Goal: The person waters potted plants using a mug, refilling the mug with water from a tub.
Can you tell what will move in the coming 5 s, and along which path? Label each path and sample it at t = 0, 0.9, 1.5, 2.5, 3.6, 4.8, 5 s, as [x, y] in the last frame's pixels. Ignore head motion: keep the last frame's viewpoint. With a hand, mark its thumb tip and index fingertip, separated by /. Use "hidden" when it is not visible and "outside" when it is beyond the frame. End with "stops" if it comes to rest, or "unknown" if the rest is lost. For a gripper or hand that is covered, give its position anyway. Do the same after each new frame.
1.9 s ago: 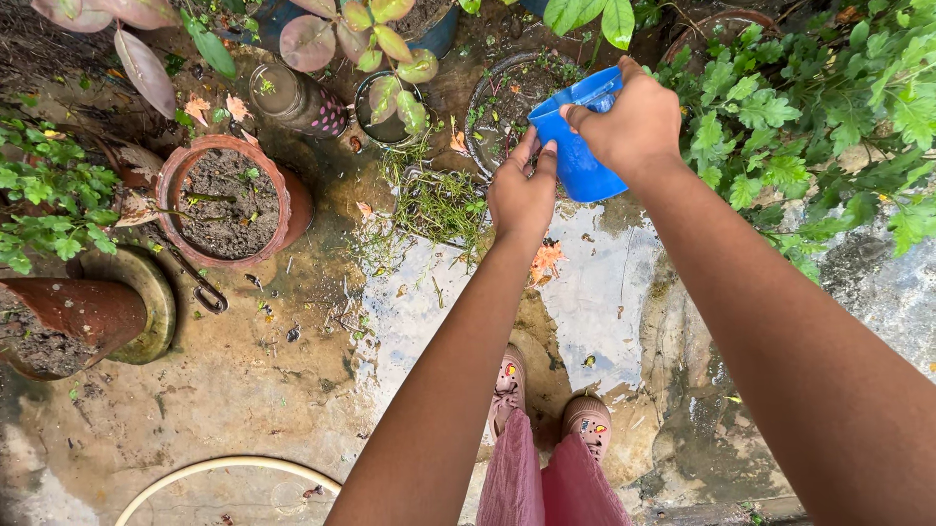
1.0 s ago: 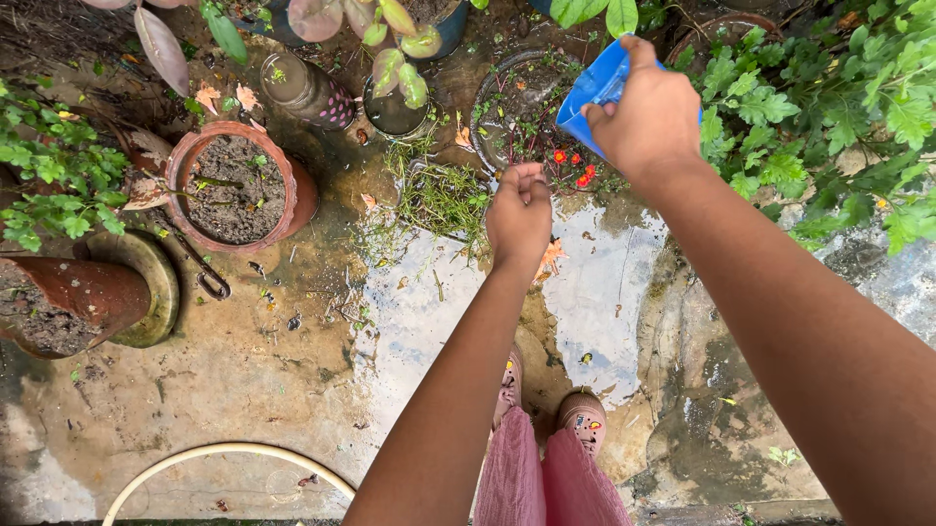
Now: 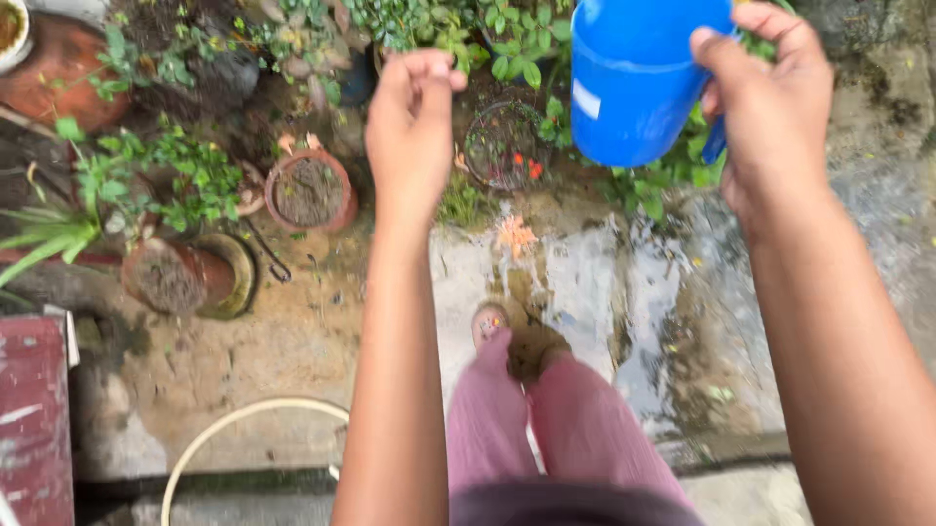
blue plastic mug: [641, 76] hidden hidden hidden hidden outside hidden
left hand: [435, 74]/[437, 65] outside/[913, 2] outside outside outside outside outside

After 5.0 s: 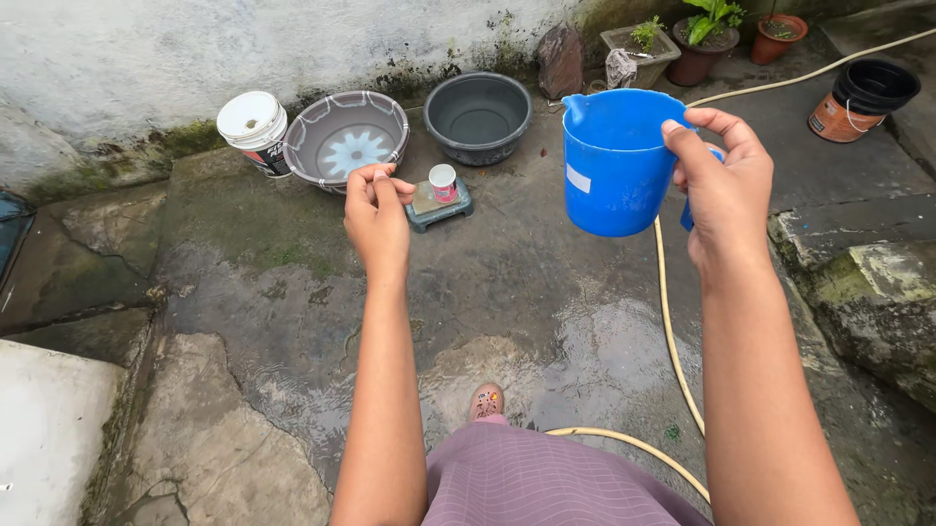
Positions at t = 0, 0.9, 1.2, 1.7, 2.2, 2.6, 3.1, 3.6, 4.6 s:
blue plastic mug: [619, 162] outside outside outside outside outside outside outside [489, 68]
left hand: [380, 175]/[391, 173] [426, 22]/[431, 24] outside outside outside outside outside outside [466, 76]/[467, 80]
right hand: [666, 133]/[684, 119] outside outside outside outside outside outside outside [496, 62]/[500, 62]

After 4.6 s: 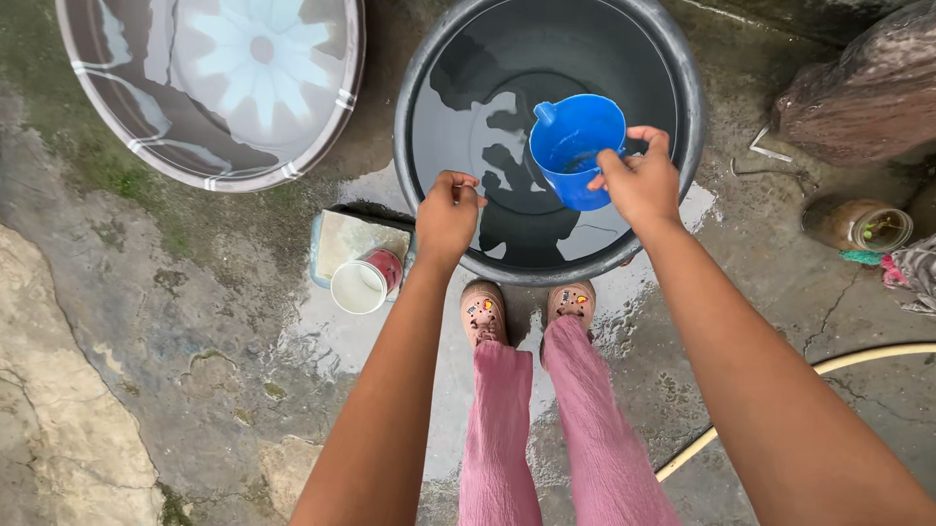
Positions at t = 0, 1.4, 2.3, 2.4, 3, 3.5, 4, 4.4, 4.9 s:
blue plastic mug: [578, 150] [554, 189] hidden hidden hidden hidden outside outside outside
left hand: [466, 184]/[473, 181] [475, 201]/[479, 202] unknown
right hand: [607, 156]/[632, 137] [567, 187]/[590, 172] unknown

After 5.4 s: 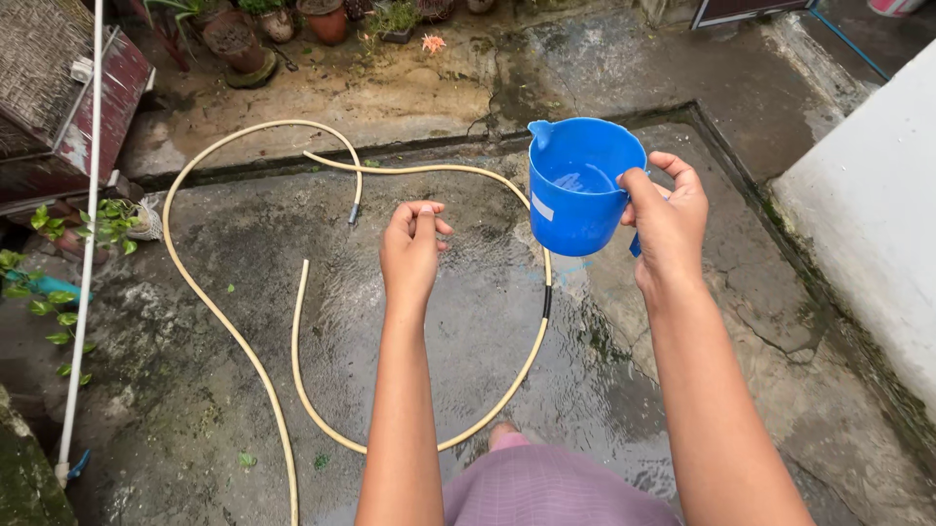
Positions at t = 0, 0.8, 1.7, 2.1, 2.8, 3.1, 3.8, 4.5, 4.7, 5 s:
blue plastic mug: [581, 187] [496, 6] outside outside outside outside outside outside outside outside
left hand: [428, 205]/[442, 208] [389, 58]/[397, 61] outside outside outside outside outside outside outside outside
right hand: [626, 172]/[652, 147] outside outside outside outside outside outside outside outside outside

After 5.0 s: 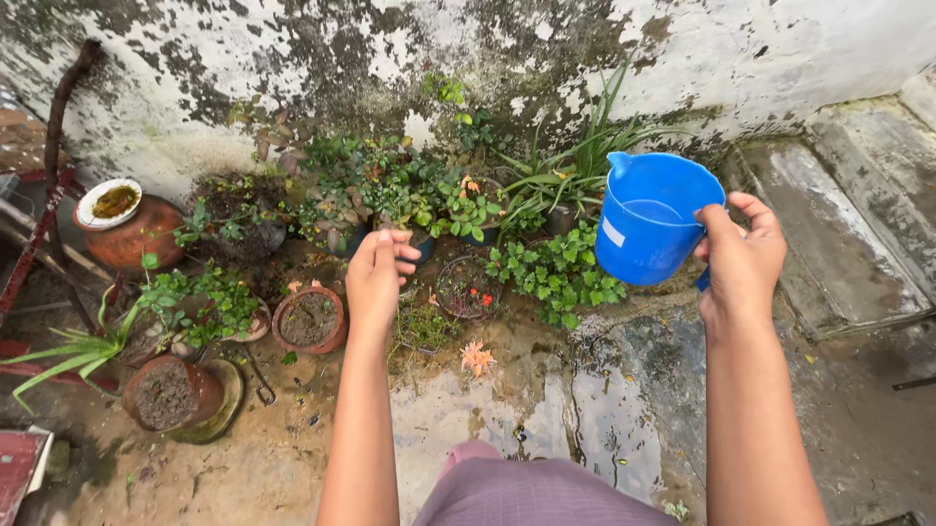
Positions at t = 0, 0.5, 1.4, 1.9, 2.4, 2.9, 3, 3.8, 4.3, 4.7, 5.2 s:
blue plastic mug: [654, 218] [608, 162] [542, 108] [540, 88] [541, 93] [530, 130] [529, 134] [518, 166] [511, 176] [511, 178] [499, 180]
left hand: [385, 234]/[406, 237] [424, 152]/[443, 159] [407, 107]/[422, 112] [445, 90]/[457, 94] [463, 101]/[472, 104] [463, 127]/[472, 131] [465, 130]/[472, 134] [479, 162]/[485, 165] [476, 165]/[481, 167] stops
right hand: [705, 211]/[731, 193] [651, 147]/[679, 128] [577, 89]/[603, 72] [566, 70]/[586, 55] [558, 81]/[570, 71] [544, 120]/[555, 113] [541, 125]/[553, 119] [525, 157]/[536, 154] [515, 166]/[527, 161] [514, 168]/[527, 164] [498, 165]/[508, 164]

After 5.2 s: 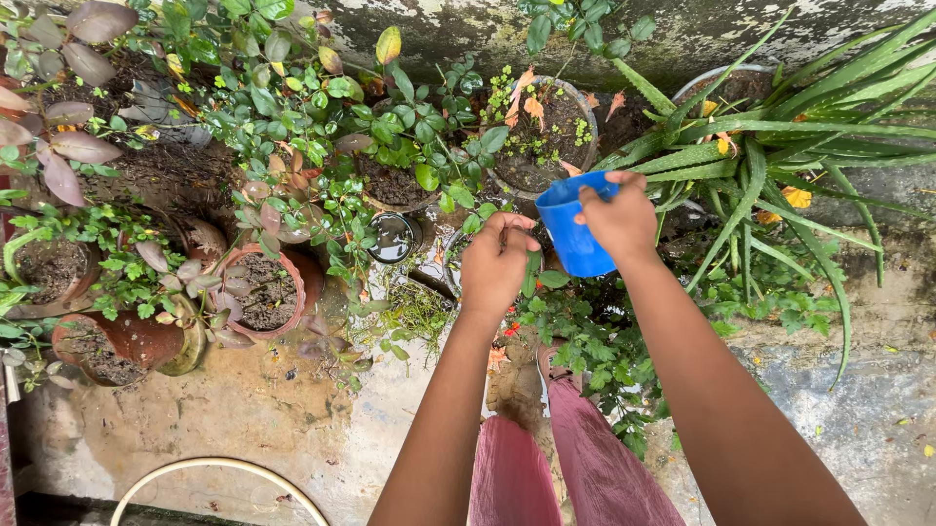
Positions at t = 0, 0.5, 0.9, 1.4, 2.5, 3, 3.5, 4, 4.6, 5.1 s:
blue plastic mug: [579, 224] [584, 175] [643, 168] [643, 205] [667, 326] outside outside outside outside outside
left hand: [514, 229]/[527, 225] [505, 176]/[518, 170] [499, 180]/[507, 175] [504, 208]/[512, 200] outside outside outside outside outside outside
right hand: [588, 190]/[613, 179] [593, 135]/[620, 116] [647, 124]/[688, 97] [639, 151]/[673, 125] [793, 279]/[885, 190] unknown

